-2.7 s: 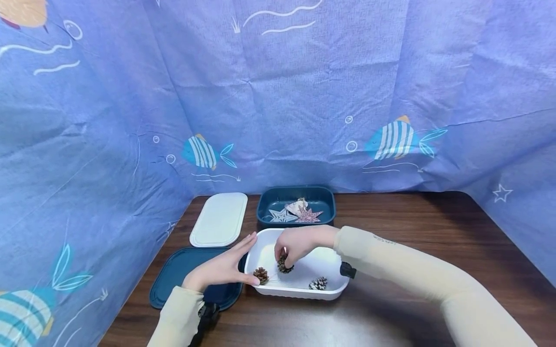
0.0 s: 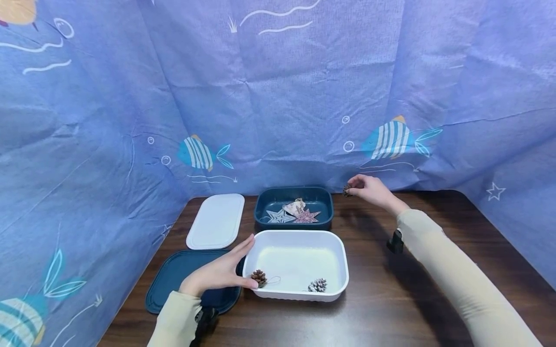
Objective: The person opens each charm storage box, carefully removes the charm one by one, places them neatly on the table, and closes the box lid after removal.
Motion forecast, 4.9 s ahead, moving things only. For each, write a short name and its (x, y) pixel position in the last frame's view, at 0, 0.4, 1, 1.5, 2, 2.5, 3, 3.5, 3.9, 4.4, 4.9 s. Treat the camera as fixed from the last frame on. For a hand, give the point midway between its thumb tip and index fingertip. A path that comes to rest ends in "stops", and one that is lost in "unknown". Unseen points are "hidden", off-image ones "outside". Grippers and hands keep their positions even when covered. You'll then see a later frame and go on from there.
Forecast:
dark brown pinecone: (347, 191) (351, 200) (350, 211) stops
right hand: (349, 187) (353, 195) (352, 204) (352, 207) (352, 208) (353, 208) (352, 207) (352, 206) (354, 201) (354, 181) (344, 166)

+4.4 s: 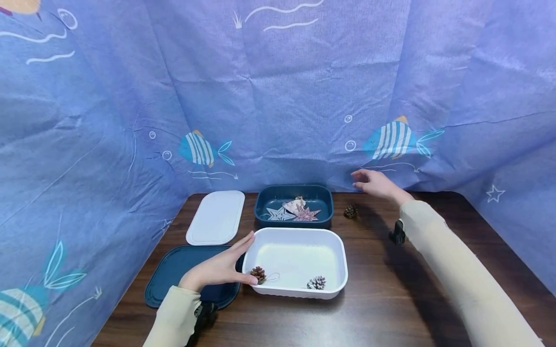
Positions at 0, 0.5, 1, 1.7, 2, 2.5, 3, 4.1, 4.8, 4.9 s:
right hand: (355, 180) (346, 165) (312, 168) (269, 194) (262, 216) (260, 245) (258, 259) (260, 279) (261, 277) (262, 274)

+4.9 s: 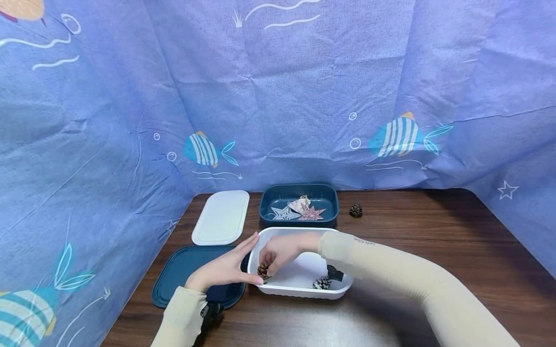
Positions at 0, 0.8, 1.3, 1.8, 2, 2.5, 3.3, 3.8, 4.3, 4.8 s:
brown pinecone with gold string: (264, 271) (274, 235) (280, 208) (298, 193) (306, 188) (327, 173) (347, 160) (361, 160) (370, 166) (378, 177)
right hand: (267, 275) (275, 237) (282, 209) (299, 194) (308, 187) (329, 172) (350, 156) (363, 155) (372, 162) (381, 173)

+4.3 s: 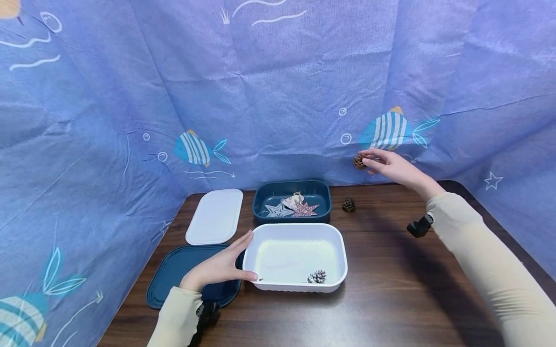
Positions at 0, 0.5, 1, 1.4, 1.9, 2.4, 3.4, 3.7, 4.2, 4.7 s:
brown pinecone with gold string: (361, 161) (369, 171) (378, 182) (380, 193) (377, 204) stops
right hand: (362, 157) (371, 168) (380, 180) (382, 191) (379, 199) (381, 198) (383, 198) (387, 198) (392, 190) (384, 161)

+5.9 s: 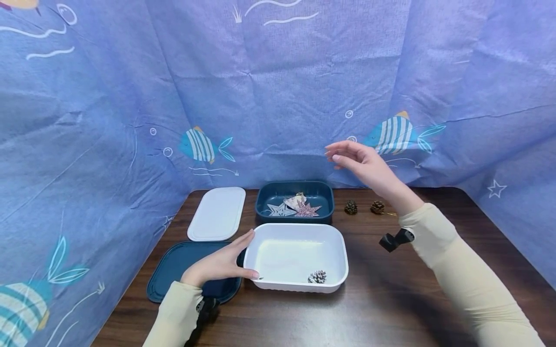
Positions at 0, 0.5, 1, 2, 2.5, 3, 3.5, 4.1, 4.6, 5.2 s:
white-tipped pinecone: (317, 278) (317, 278) (317, 278) (319, 278) (317, 277) (317, 277) (315, 276) (307, 262) (301, 234) (316, 201)
right hand: (330, 154) (302, 189) (293, 224) (320, 281) (319, 280) (318, 281) (317, 280) (310, 266) (303, 235) (316, 200)

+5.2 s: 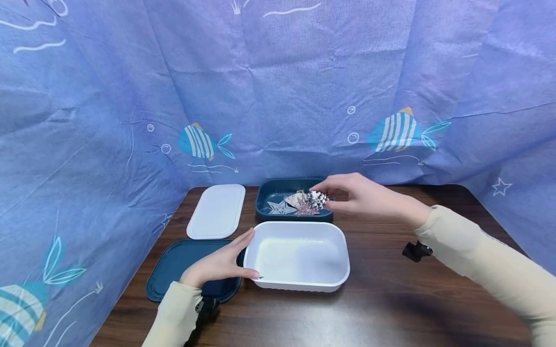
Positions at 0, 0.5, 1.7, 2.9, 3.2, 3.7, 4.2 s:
white-tipped pinecone: (317, 200) (341, 181) (400, 149) (417, 159) (419, 168) (420, 184) (414, 196)
right hand: (318, 200) (343, 181) (410, 145) (425, 150) (423, 158) (421, 174) (414, 187)

